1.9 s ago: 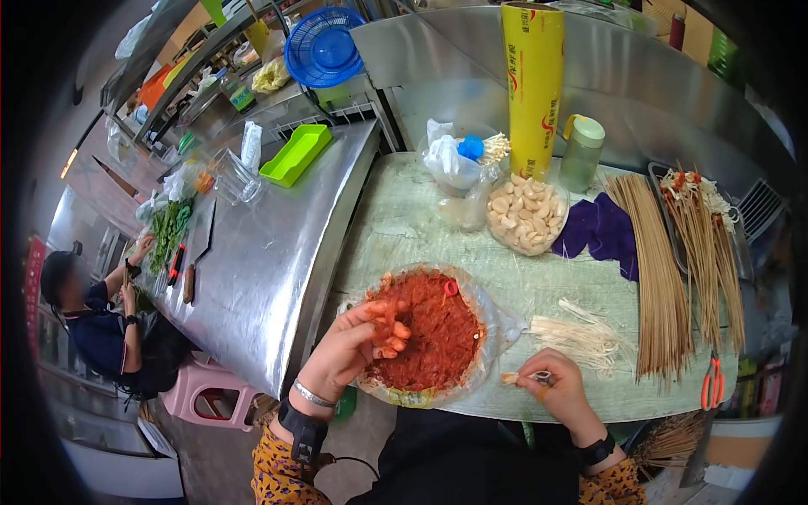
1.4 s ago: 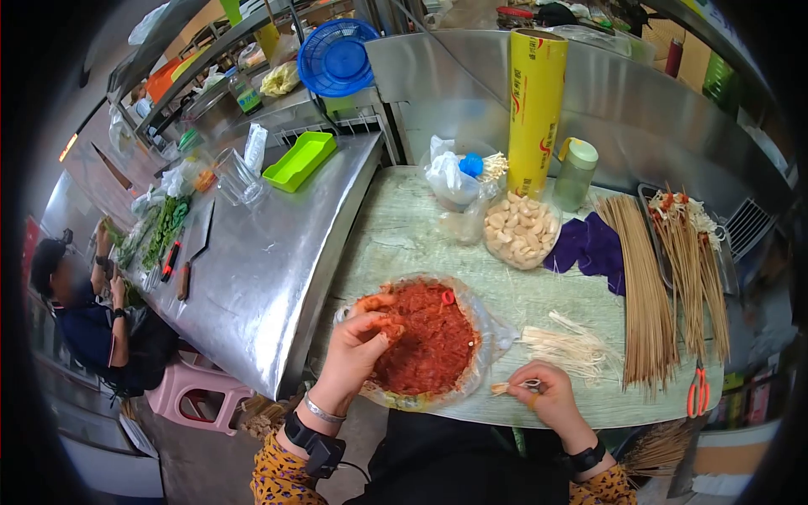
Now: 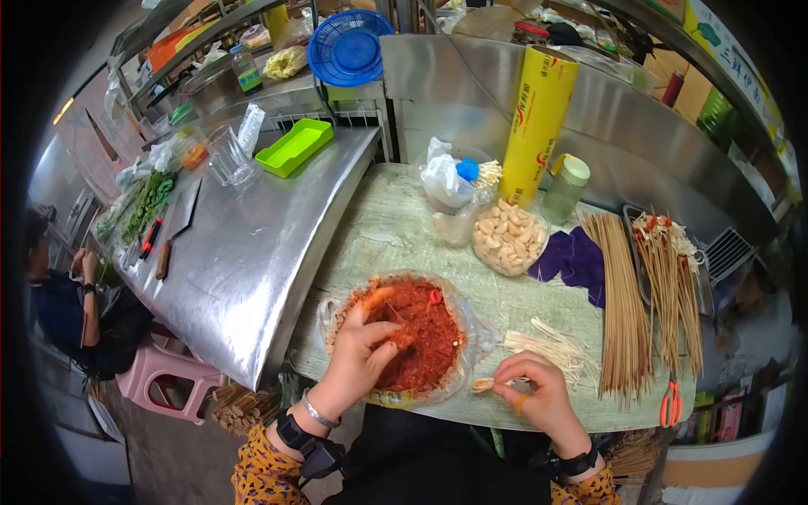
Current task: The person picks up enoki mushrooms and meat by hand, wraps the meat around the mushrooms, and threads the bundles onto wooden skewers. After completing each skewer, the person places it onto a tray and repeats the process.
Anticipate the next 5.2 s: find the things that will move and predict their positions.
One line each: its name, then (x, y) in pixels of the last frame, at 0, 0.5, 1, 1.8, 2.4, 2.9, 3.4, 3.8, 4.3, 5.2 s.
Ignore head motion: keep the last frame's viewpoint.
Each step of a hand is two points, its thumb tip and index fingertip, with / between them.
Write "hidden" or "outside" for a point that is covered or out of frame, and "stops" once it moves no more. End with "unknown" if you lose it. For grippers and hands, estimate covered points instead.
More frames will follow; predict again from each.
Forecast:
small bunch of enoki mushrooms: (495, 384) (442, 369) (459, 371) (434, 351) (445, 341) (443, 340) (419, 316) (430, 325) (443, 332) (441, 343)
red marinated meat slice: (400, 338) (411, 340) (404, 327) (420, 350) (416, 350) (417, 349) (396, 331) (406, 337) (417, 337) (419, 347)
pair of wooden skewers: hidden hidden hidden hidden hidden (637, 307) (581, 314) (537, 372) (541, 317) (569, 313)
left hand: (394, 336)/(400, 324) (413, 347)/(422, 331) (395, 341)/(403, 325) (422, 354)/(428, 344) (413, 354)/(418, 343) (414, 352)/(417, 342) (399, 333)/(402, 322) (403, 344)/(409, 328) (412, 351)/(418, 332) (413, 349)/(425, 337)
right hand: (498, 390)/(503, 383) (461, 375)/(463, 366) (478, 375)/(479, 367) (446, 357)/(447, 346) (618, 315)/(626, 313) (640, 306)/(640, 307) (572, 322)/(564, 320) (486, 363)/(469, 373) (530, 303)/(508, 316) (529, 306)/(512, 325)

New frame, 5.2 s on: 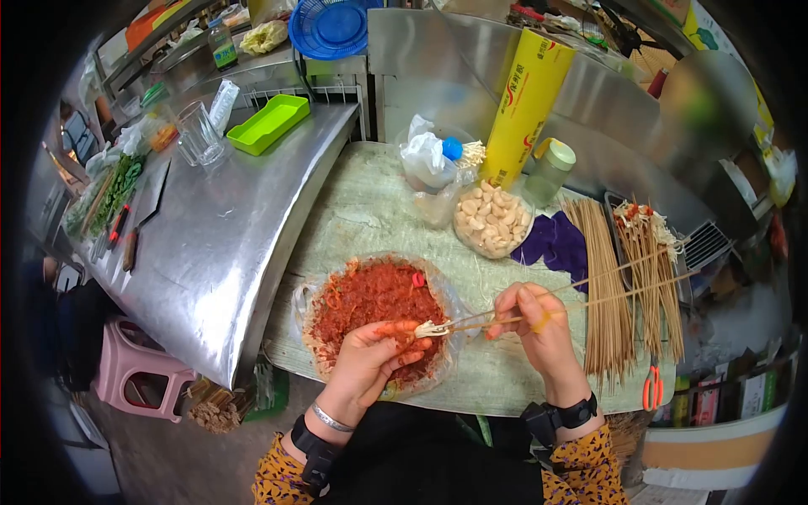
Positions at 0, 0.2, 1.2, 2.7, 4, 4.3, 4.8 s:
small bunch of enoki mushrooms: (429, 330) (413, 309) (406, 302) (691, 221) hidden hidden hidden
red marinated meat slice: (405, 335) (393, 324) (388, 319) (683, 213) hidden hidden hidden
pair of wooden skewers: (566, 298) (545, 334) (478, 410) (686, 267) hidden hidden hidden
small bunch of enoki mushrooms: hidden hidden hidden hidden (530, 302) (593, 274) (600, 288)
left hand: (399, 337)/(411, 324) (387, 327)/(397, 311) (385, 322)/(388, 306) (391, 337)/(386, 304) (380, 337)/(376, 306) (379, 336)/(378, 309) (389, 342)/(389, 315)
right hand: (526, 290)/(506, 310) (552, 310)/(525, 326) (441, 382)/(439, 370) (695, 262)/(691, 252) (540, 304)/(533, 294) (600, 280)/(597, 270) (593, 297)/(595, 287)

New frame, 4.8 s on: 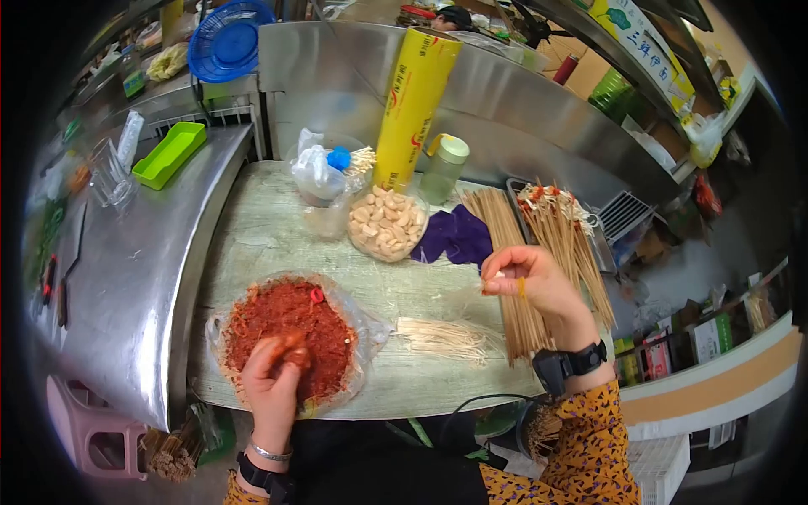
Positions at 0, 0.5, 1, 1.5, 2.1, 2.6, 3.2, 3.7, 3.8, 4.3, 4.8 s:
small bunch of enoki mushrooms: (496, 276) (398, 345) (364, 354) (368, 346) (403, 377) (403, 379) (401, 378) (402, 379) (402, 379) (396, 381) (349, 379)
red marinated meat slice: hidden hidden hidden hidden hidden hidden (294, 363) (285, 356) (282, 351) (284, 342) (294, 346)
left hand: (294, 361)/(288, 335) (374, 365)/(372, 345) (345, 360)/(345, 342) (330, 354)/(326, 331) (265, 361)/(263, 354) (296, 360)/(288, 355) (295, 374)/(295, 362) (287, 356)/(294, 343) (284, 355)/(292, 344) (277, 343)/(288, 335) (295, 347)/(308, 339)
right hand: (490, 286)/(491, 276) (390, 359)/(390, 347) (371, 362)/(373, 352) (373, 353)/(375, 342) (405, 383)/(407, 375) (406, 384)/(408, 377) (404, 383)/(406, 377) (404, 384)/(406, 377) (404, 385)/(406, 378) (402, 387)/(401, 377) (374, 379)/(372, 369)

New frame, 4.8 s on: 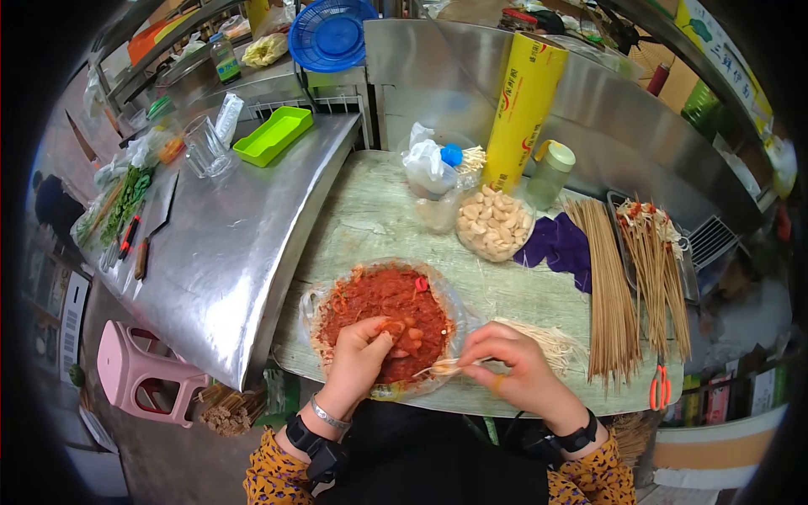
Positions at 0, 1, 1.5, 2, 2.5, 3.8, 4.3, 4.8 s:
small bunch of enoki mushrooms: (446, 367) (434, 337) (434, 334) (415, 300) (425, 323) (435, 326) (421, 314) (410, 307)
pair of wooden skewers: hidden hidden (628, 282) (525, 321) (555, 342) (563, 306) (553, 338) (518, 386)
left hand: (395, 330)/(408, 324) (404, 346)/(413, 333) (407, 344)/(410, 332) (392, 326)/(392, 311) (398, 342)/(403, 321) (403, 337)/(416, 325) (395, 335)/(404, 319) (386, 329)/(395, 310)
right hand: (469, 371)/(470, 361) (609, 289)/(615, 286) (631, 283)/(627, 284) (571, 297)/(564, 297) (505, 340)/(486, 346) (527, 298)/(510, 306) (540, 317)/(519, 323) (497, 369)/(483, 365)

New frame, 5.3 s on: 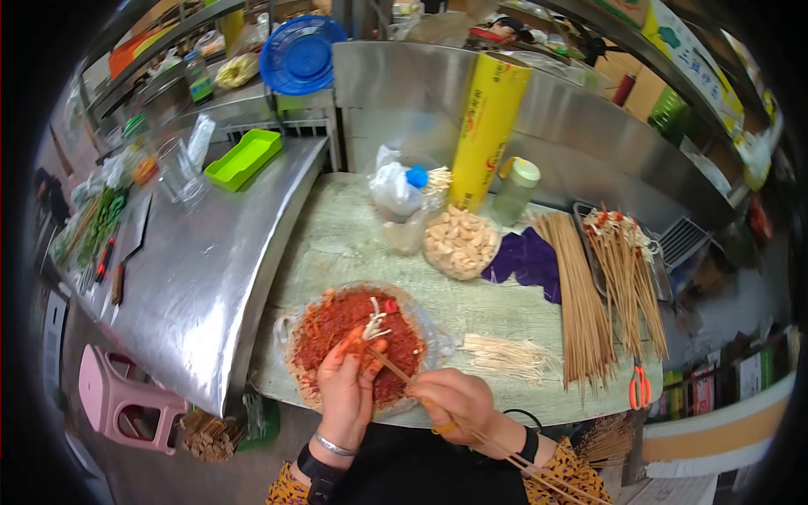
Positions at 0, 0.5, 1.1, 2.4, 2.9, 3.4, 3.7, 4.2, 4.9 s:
small bunch of enoki mushrooms: (374, 324) (360, 322) (657, 202) hidden hidden hidden hidden hidden hidden
red marinated meat slice: (360, 345) (345, 338) (648, 194) hidden hidden hidden hidden hidden hidden
pair of wooden skewers: (473, 433) (474, 402) (655, 262) hidden hidden hidden hidden hidden hidden
small bunch of enoki mushrooms: hidden hidden hidden (505, 339) (575, 306) (548, 326) (485, 363) (468, 367) (478, 387)
left hand: (355, 349)/(360, 330) (342, 346)/(340, 324) (352, 362)/(344, 326) (347, 357)/(345, 334) (345, 357)/(344, 335) (423, 370)/(428, 343) (465, 377)/(474, 354) (437, 371)/(440, 351) (339, 370)/(341, 356)
right hand: (425, 397)/(418, 389) (429, 383)/(421, 372) (675, 278)/(668, 268) (507, 346)/(509, 337) (581, 298)/(578, 292) (541, 334)/(544, 326) (493, 373)/(494, 364) (456, 379)/(458, 353) (471, 392)/(476, 386)

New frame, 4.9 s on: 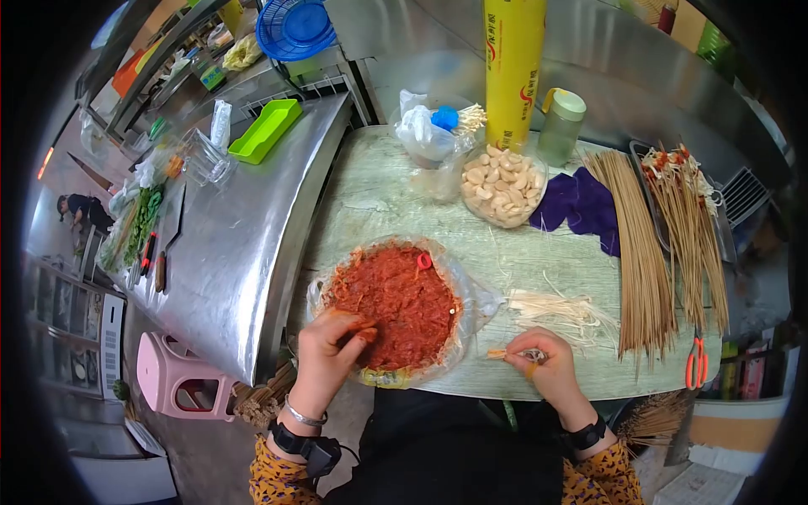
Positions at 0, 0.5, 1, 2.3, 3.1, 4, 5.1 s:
small bunch of enoki mushrooms: (518, 355) (517, 357) (515, 356) (512, 358) (431, 342) (442, 312) (420, 295)
red marinated meat slice: hidden (418, 294) (386, 283) (354, 287) (414, 338) (407, 318) (390, 307)
pair of wooden skewers: hidden hidden hidden hidden hidden (648, 265) (569, 303)
left hand: (362, 335)/(363, 321) (412, 311)/(418, 301) (370, 296)/(369, 281) (354, 288)/(357, 274) (417, 346)/(428, 331) (401, 329)/(411, 316) (387, 322)/(390, 300)
right hand: (510, 360)/(515, 354) (511, 361)/(516, 355) (512, 361)/(515, 355) (509, 364)/(514, 356) (443, 349)/(446, 339) (650, 254)/(650, 258) (512, 293)/(488, 300)

